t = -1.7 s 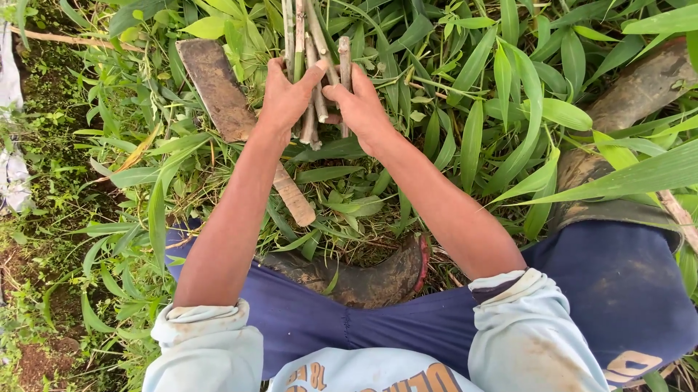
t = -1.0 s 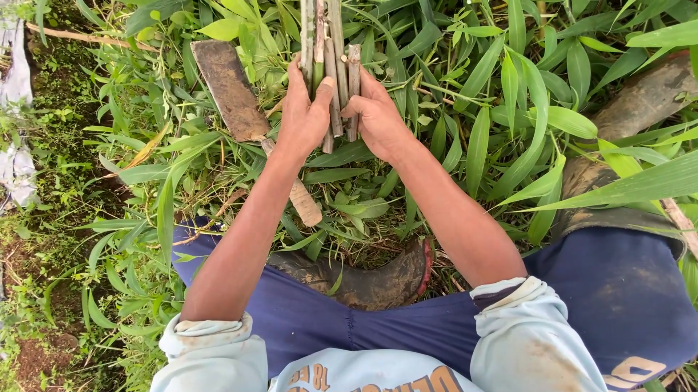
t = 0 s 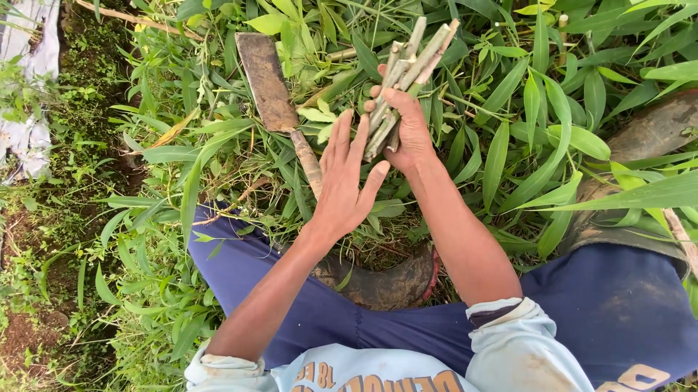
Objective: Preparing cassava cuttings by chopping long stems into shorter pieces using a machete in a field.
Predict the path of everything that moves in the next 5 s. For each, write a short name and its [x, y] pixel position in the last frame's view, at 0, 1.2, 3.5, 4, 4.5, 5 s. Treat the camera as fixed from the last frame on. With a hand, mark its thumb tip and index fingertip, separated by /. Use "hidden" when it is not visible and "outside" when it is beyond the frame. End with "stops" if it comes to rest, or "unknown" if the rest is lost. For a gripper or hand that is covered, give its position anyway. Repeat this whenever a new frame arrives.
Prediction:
bundle of cassava stem cuttings: [404, 85] [442, 74] [412, 85] [406, 87] [415, 89] [460, 96]
bunch of light green leafy cassava shoots: [287, 29] [287, 29] hidden hidden hidden [427, 15]
left hand: [384, 163]/[362, 117] [306, 139]/[302, 141] unknown
right hand: [388, 88]/[383, 82] [435, 67]/[435, 40] [384, 97]/[392, 84] [377, 103]/[385, 87] [393, 107]/[395, 76] [452, 91]/[449, 70]

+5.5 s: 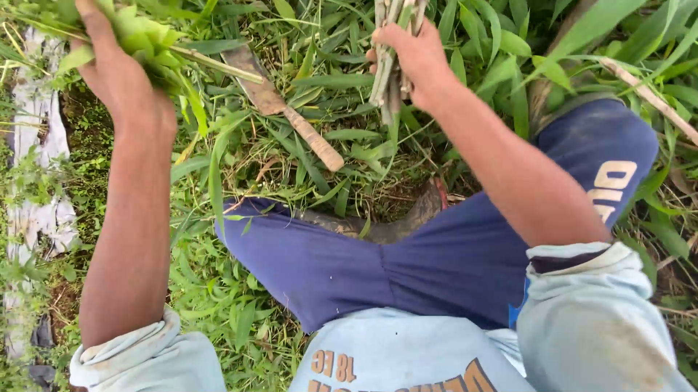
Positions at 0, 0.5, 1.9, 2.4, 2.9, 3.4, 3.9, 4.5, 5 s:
bundle of cassava stem cuttings: [397, 38] outside outside outside outside outside outside outside outside
bunch of light green leafy cassava shoots: [140, 46] [168, 51] outside [381, 10] outside [411, 5] stops
left hand: [97, 15]/[119, 12] [131, 29]/[137, 19] outside outside outside [327, 84]/[313, 65] [328, 125]/[316, 103] [267, 65]/[259, 34] unknown
right hand: [382, 44]/[386, 29] outside outside unknown

